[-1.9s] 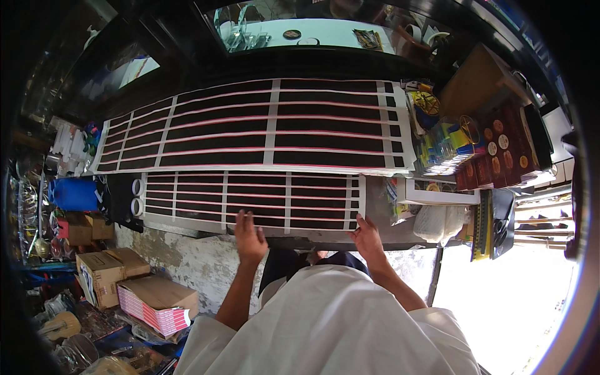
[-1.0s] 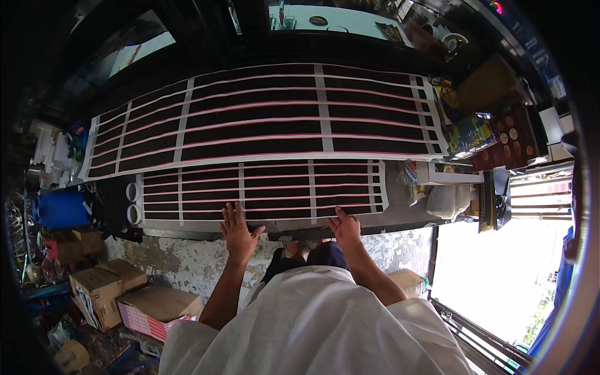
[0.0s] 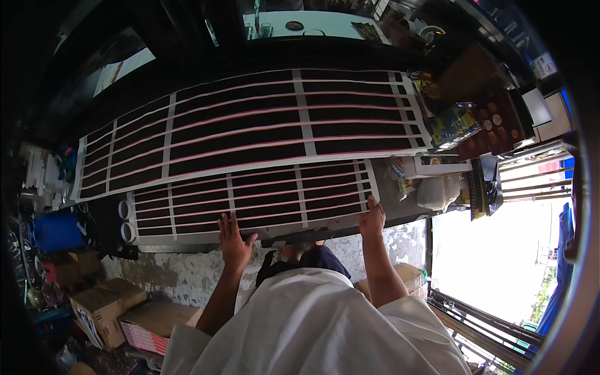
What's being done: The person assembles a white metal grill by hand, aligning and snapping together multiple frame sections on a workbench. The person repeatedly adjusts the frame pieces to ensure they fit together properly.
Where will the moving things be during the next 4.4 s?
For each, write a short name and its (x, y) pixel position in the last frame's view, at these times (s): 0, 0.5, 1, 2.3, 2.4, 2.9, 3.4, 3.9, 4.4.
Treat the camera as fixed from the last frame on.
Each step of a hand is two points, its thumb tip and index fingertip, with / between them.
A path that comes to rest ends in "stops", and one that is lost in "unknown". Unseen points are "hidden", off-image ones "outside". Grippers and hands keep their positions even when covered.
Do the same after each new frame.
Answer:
left hand: (255, 236)/(232, 213) (254, 235)/(231, 213) (260, 235)/(231, 217) (310, 237)/(283, 216) (309, 236)/(282, 215) unknown
right hand: (372, 196)/(370, 194) (366, 189)/(366, 188) (356, 178)/(354, 177) (360, 175)/(370, 181) (360, 174)/(369, 180) (360, 174)/(363, 174) (351, 161)/(354, 148) (359, 170)/(358, 162) (357, 173)/(357, 165)

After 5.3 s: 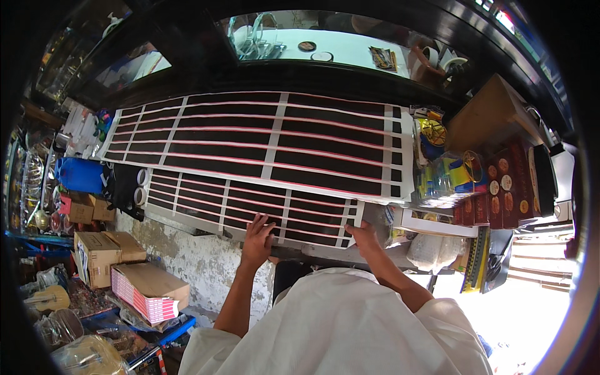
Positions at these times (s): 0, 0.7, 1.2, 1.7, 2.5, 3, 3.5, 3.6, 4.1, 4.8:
left hand: (270, 236)/(273, 224) (280, 241)/(284, 227) (275, 236)/(280, 225) (280, 238)/(280, 220) (201, 231)/(183, 213) (200, 234)/(179, 210) (210, 234)/(202, 213) (214, 235)/(210, 218) (215, 234)/(214, 225) (221, 229)/(219, 217)
right hand: (346, 226)/(347, 223) (345, 221)/(345, 215) (345, 220)/(346, 215) (352, 220)/(351, 219) (330, 239)/(327, 240) (277, 226)/(276, 227) (253, 224)/(252, 228) (252, 223)/(251, 228) (247, 223)/(246, 229) (301, 233)/(303, 233)

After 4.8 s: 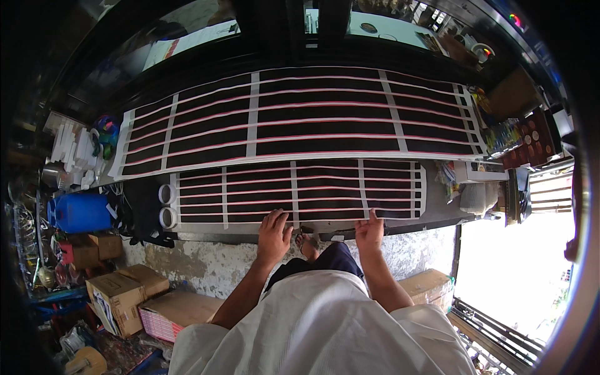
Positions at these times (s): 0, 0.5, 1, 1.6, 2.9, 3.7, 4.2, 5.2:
left hand: (290, 228)/(287, 215) (290, 225)/(289, 211) (293, 224)/(291, 208) (292, 220)/(291, 203) (281, 220)/(284, 221) (280, 214)/(286, 210) (290, 222)/(298, 222) (283, 175)/(281, 165)
right hand: (372, 209)/(373, 209) (334, 211)/(329, 209) (332, 212)/(327, 208) (351, 212)/(347, 213) (437, 184)/(436, 184) (448, 180)/(444, 173) (425, 189)/(425, 186) (429, 182)/(431, 178)

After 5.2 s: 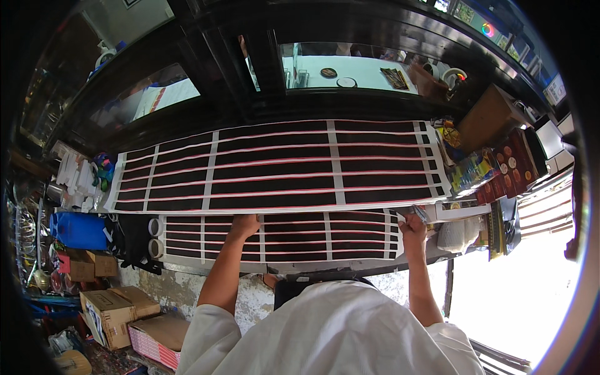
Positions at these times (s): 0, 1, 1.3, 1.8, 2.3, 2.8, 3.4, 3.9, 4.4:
white tape roll: (156, 247) (156, 247) (156, 247) (156, 247) (156, 247) (161, 247) (161, 228) stops
left hand: (258, 218)/(257, 208) (255, 215)/(254, 207) (255, 217)/(255, 206) (259, 263)/(254, 252) (185, 268)/(177, 263) (162, 246)/(158, 232) (161, 228)/(160, 220) (168, 236)/(165, 215) (168, 239)/(161, 215)
right hand: (400, 224)/(402, 219) (402, 224)/(403, 221) (402, 222)/(403, 219) (380, 232)/(378, 227) (309, 260)/(308, 258) (281, 287)/(279, 285) (288, 300)/(286, 297) (284, 307)/(282, 305) (274, 303)/(276, 301)

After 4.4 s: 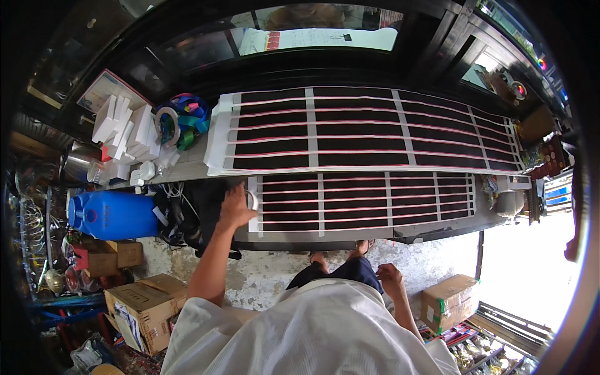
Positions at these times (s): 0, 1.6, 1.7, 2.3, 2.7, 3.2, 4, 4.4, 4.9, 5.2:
white tape roll: (250, 200) hidden hidden (234, 178) stops
left hand: (254, 214)/(244, 185) (242, 175)/(240, 161) (242, 173)/(238, 159) (250, 220)/(242, 218) (255, 221)/(251, 222) (255, 224)/(252, 224) (255, 225)/(255, 224) (256, 223)/(255, 223) (256, 218)/(256, 221) (262, 222)/(269, 220)

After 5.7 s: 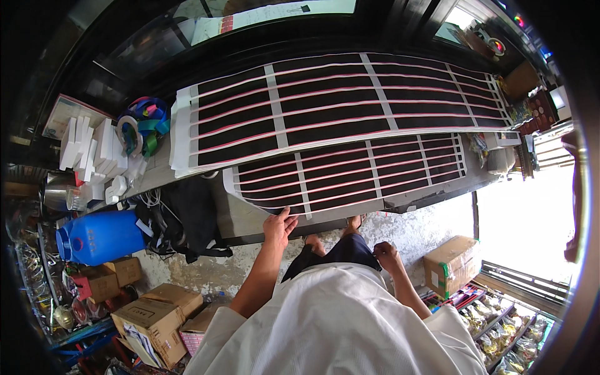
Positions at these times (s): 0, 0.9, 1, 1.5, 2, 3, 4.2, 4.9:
left hand: (288, 208)/(285, 209) (292, 208)/(290, 207) (292, 208)/(289, 208) (274, 204)/(276, 207) (282, 207)/(287, 208) (280, 205)/(287, 204) (273, 204)/(282, 207) (268, 197)/(277, 199)
right hand: (375, 249)/(375, 249) (330, 220)/(329, 222) (332, 219)/(329, 221) (330, 211)/(329, 212) (321, 215)/(321, 213) (310, 210)/(310, 206) (299, 193)/(300, 181) (321, 210)/(320, 197)

